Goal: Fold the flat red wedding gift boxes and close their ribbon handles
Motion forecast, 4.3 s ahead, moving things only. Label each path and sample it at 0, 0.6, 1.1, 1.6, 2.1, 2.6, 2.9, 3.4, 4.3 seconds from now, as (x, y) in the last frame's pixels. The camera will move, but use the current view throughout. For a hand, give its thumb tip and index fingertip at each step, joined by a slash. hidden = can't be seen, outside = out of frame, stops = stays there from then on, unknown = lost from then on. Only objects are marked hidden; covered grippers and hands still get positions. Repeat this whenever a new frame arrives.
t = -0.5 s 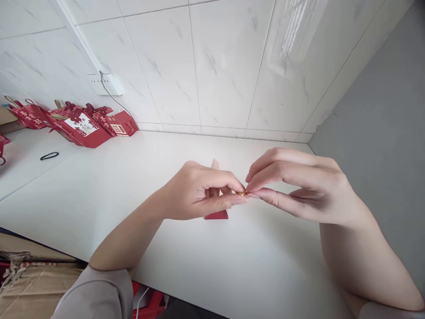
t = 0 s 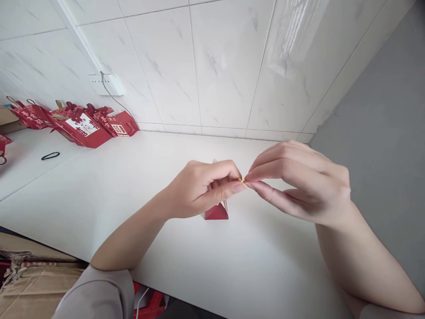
red ribbon handle strap: hidden hidden hidden hidden hidden (216, 178) (216, 178) (216, 178) (193, 150)
small gold fastener: (242, 181) (238, 177) (238, 177) (237, 185) (238, 184) (245, 196) (254, 207) hidden hidden
left hand: (241, 189)/(234, 194) (236, 180)/(230, 191) (236, 182)/(230, 193) (228, 185)/(233, 190) (238, 191)/(236, 198) (243, 203)/(244, 213) (244, 214)/(248, 229) (211, 161)/(208, 159) (187, 149)/(195, 151)
right hand: (252, 181)/(253, 187) (247, 172)/(243, 180) (248, 175)/(243, 184) (244, 188)/(245, 192) (245, 187)/(250, 194) (247, 202)/(251, 187) (255, 216)/(247, 205) (238, 156)/(237, 154) (223, 179)/(210, 170)

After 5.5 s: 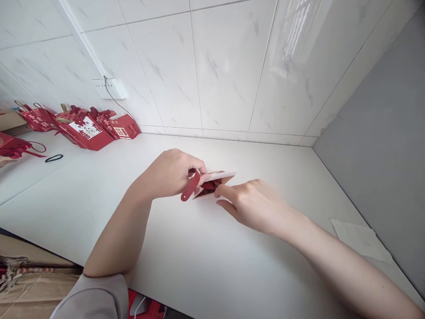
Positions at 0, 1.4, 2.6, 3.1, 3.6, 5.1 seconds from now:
red ribbon handle strap: (191, 186) (188, 165) (200, 174) (202, 178) hidden (206, 151)
left hand: (197, 177)/(201, 186) (202, 174)/(195, 181) (203, 177)/(180, 189) (201, 184)/(185, 193) unknown
right hand: (227, 199)/(224, 200) (245, 195)/(229, 192) (239, 199)/(234, 210) (243, 206)/(238, 214) (236, 188)/(231, 190) (223, 177)/(220, 177)

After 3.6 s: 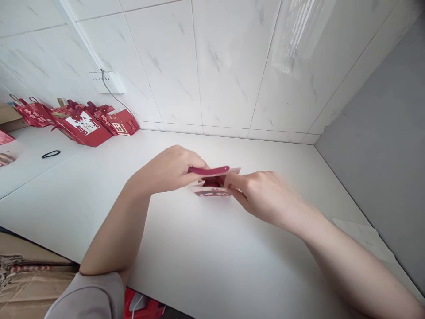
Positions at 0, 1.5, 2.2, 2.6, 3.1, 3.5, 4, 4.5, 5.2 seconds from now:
red ribbon handle strap: hidden (205, 147) (192, 147) (202, 150) (207, 163) (210, 168) (216, 170) (212, 163) (213, 168)
right hand: (237, 186)/(232, 188) (223, 175)/(221, 175) (222, 167)/(240, 173) (223, 168)/(236, 173) (223, 167)/(232, 173) (223, 167)/(233, 173) (223, 168)/(233, 173) (224, 167)/(233, 173) (223, 173)/(230, 180)

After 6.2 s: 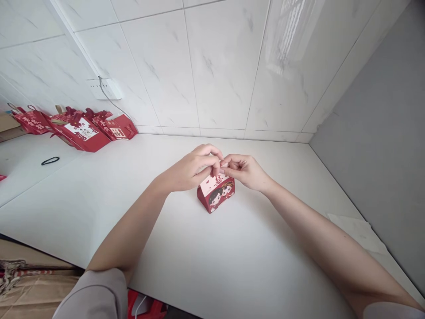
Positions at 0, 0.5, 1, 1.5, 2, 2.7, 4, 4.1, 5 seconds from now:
red wedding gift box with cartoon couple: (216, 190) (218, 183) (219, 185) (219, 180) (219, 181) (219, 183) (220, 184) stops
left hand: (209, 169)/(217, 179) (216, 166)/(214, 167) (216, 170)/(216, 172) (217, 161)/(216, 168) (216, 162)/(213, 169) (216, 163)/(218, 168) (217, 166)/(220, 170) (218, 166)/(220, 170) (212, 158)/(217, 159)
right hand: (219, 172)/(221, 171) (221, 165)/(221, 164) (222, 164)/(223, 168) (230, 164)/(226, 162) (231, 172)/(222, 169) (224, 171)/(223, 173) stops

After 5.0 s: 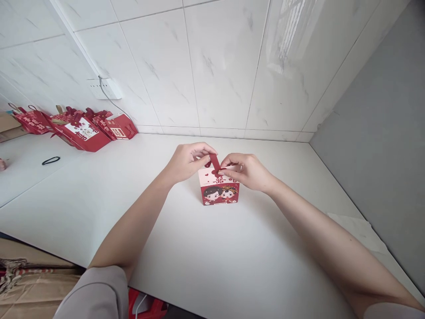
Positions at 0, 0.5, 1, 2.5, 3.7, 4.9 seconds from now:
red wedding gift box with cartoon couple: (219, 186) (218, 187) (218, 186) (213, 192) (213, 194) (219, 188)
red ribbon handle strap: (214, 162) (215, 162) (215, 163) (208, 173) (208, 169) (218, 156)
left hand: (211, 158)/(217, 158) (213, 160)/(214, 165) (216, 162)/(218, 161) (210, 174)/(214, 174) (213, 178)/(213, 174) (222, 163)/(211, 176)
right hand: (222, 172)/(223, 173) (222, 173)/(223, 174) (221, 173)/(222, 174) (217, 181)/(218, 183) (216, 178)/(217, 179) (221, 167)/(224, 171)

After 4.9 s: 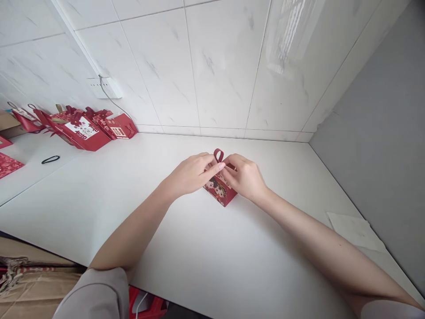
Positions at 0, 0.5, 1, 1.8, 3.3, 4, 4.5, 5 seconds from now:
red wedding gift box with cartoon couple: (220, 187) (206, 186) (207, 185) (215, 184) stops
red ribbon handle strap: (218, 156) (209, 157) (210, 157) (213, 159) (217, 159) (219, 160) stops
left hand: (223, 162)/(212, 175) (205, 168)/(204, 172) (211, 165)/(205, 172) (217, 167)/(218, 170) (215, 166)/(213, 173) (215, 169)/(212, 175) (215, 168)/(214, 172) (214, 168)/(214, 172)
right hand: (222, 167)/(225, 171) (219, 176)/(209, 171) (219, 179)/(209, 171) (222, 167)/(221, 167) (220, 170)/(222, 169) (222, 169)/(223, 171) (221, 174)/(221, 170) (221, 173)/(222, 170)

